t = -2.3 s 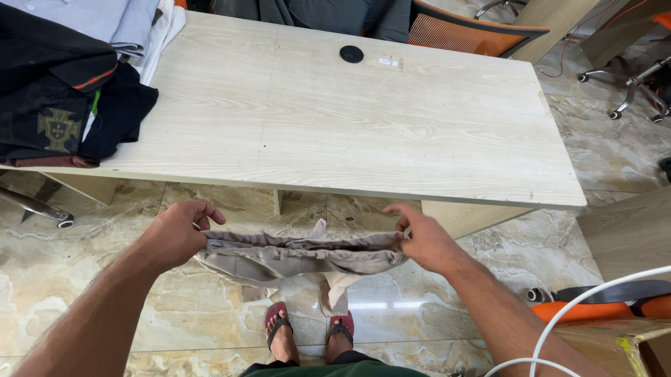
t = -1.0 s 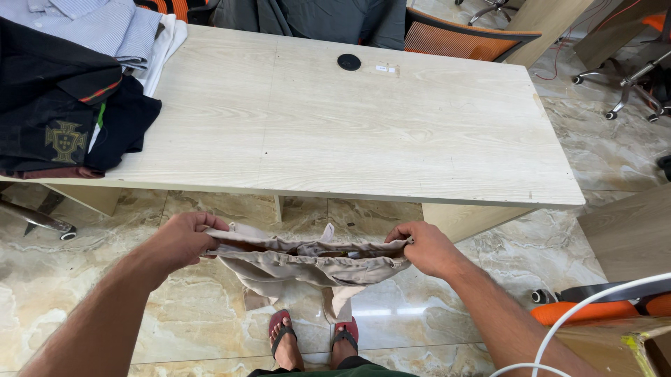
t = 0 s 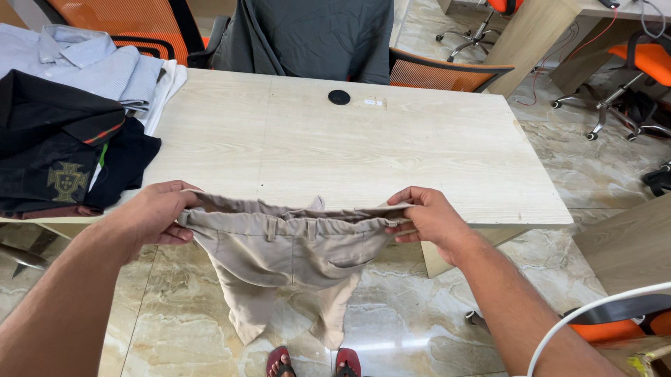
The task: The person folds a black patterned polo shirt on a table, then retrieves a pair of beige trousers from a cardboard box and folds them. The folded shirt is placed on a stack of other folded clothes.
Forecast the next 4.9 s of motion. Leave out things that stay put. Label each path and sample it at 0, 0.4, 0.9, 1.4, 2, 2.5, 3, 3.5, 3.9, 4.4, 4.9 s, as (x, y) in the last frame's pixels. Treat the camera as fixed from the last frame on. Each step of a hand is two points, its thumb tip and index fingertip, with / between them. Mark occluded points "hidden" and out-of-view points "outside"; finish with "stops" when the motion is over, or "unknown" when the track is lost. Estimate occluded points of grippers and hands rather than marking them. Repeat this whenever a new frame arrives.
beige trousers: (294, 262) (289, 244) (280, 230) (276, 205) (331, 170) (351, 174) (353, 171) (359, 168) (366, 161) (399, 160) (399, 155)
left hand: (193, 199)/(207, 207) (182, 168)/(203, 178) (201, 140)/(210, 158) (218, 92)/(219, 107) (317, 58)/(297, 61) (328, 157)/(311, 163) (362, 190)/(315, 170) (360, 182)/(315, 156) (367, 165)/(332, 136) (398, 172)/(376, 150) (379, 182)/(351, 171)
right hand: (401, 212)/(390, 207) (402, 194)/(388, 185) (396, 194)/(381, 190) (383, 182)/(370, 185) (421, 129)/(410, 128) (406, 151)/(406, 135) (382, 154)/(369, 137) (392, 148)/(378, 132) (406, 144)/(395, 127) (438, 139)/(433, 122) (413, 140)/(406, 132)

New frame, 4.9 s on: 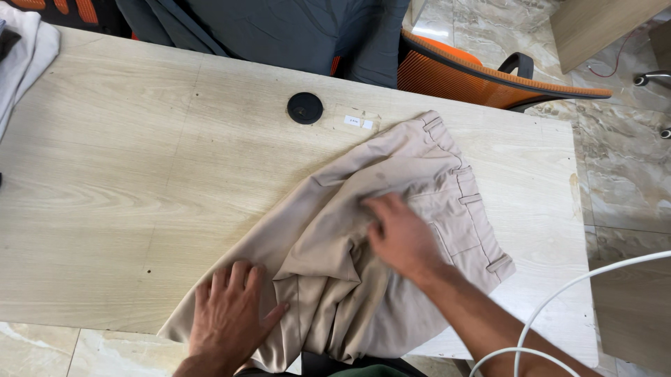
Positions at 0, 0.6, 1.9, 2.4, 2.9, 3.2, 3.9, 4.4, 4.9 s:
beige trousers: (341, 251) (319, 240) (333, 212) (337, 190) (348, 206) (342, 208) (344, 198) (338, 205) (334, 206)
left hand: (290, 309)/(257, 266) (301, 296)/(272, 228) (279, 290)/(252, 230) (273, 197)/(257, 144) (270, 286)/(241, 234) (256, 294)/(232, 246) (246, 202)/(233, 166) (211, 280)/(188, 280) (229, 283)/(204, 248)
right hand: (371, 228)/(366, 202) (326, 265)/(324, 218) (350, 210)/(366, 164) (372, 197)/(394, 161) (419, 209)/(444, 172) (373, 231)/(392, 183) (396, 230)/(414, 190) (399, 237)/(398, 195) (344, 262)/(362, 213)

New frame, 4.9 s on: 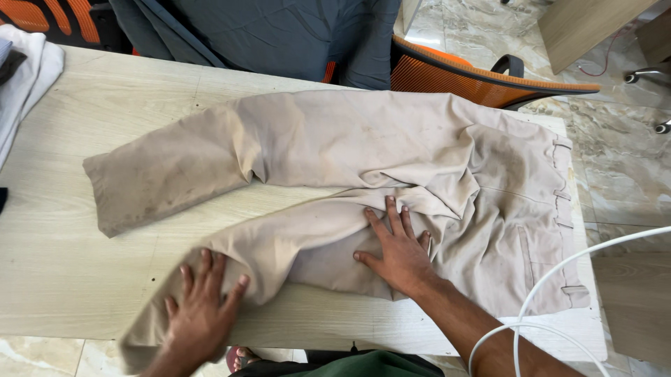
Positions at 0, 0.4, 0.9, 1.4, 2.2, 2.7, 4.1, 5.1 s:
beige trousers: (341, 204) (338, 193) (340, 185) (339, 193) (353, 206) (339, 210) (294, 199) (297, 211)
left hand: (243, 283)/(217, 252) (210, 219)/(197, 193) (272, 227)/(253, 191) (232, 243)/(215, 210) (236, 257)/(205, 227) (162, 263)/(125, 250) (168, 181)/(154, 154) (132, 220)/(101, 184)
right hand: (354, 257)/(368, 209) (372, 251)/(383, 212) (423, 229)/(451, 208) (475, 248)/(498, 232) (515, 272)/(549, 270) (383, 263)/(400, 232) (297, 203)/(319, 180) (373, 203)/(396, 189)

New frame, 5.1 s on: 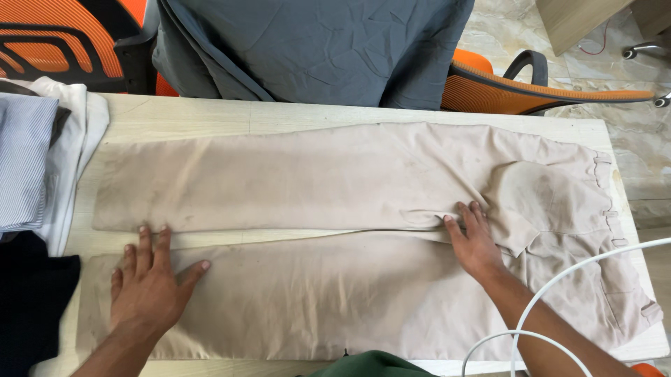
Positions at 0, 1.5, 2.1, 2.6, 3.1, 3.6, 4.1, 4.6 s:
beige trousers: (372, 236) (365, 235) (369, 259) (376, 247) (376, 253) (376, 250) (367, 249) (364, 256)
left hand: (204, 263)/(163, 228) (146, 275)/(132, 279) (275, 263)/(268, 262) (264, 254)/(269, 248) (297, 331)/(268, 256) (263, 322)/(257, 290) (305, 350)/(294, 285) (309, 352)/(299, 271)
right hand: (446, 219)/(462, 202) (355, 297)/(361, 274) (252, 335)/(275, 266) (325, 299)/(328, 270) (292, 316)/(296, 272) (304, 301)/(307, 274) (311, 311)/(323, 276) (300, 310)/(303, 280)

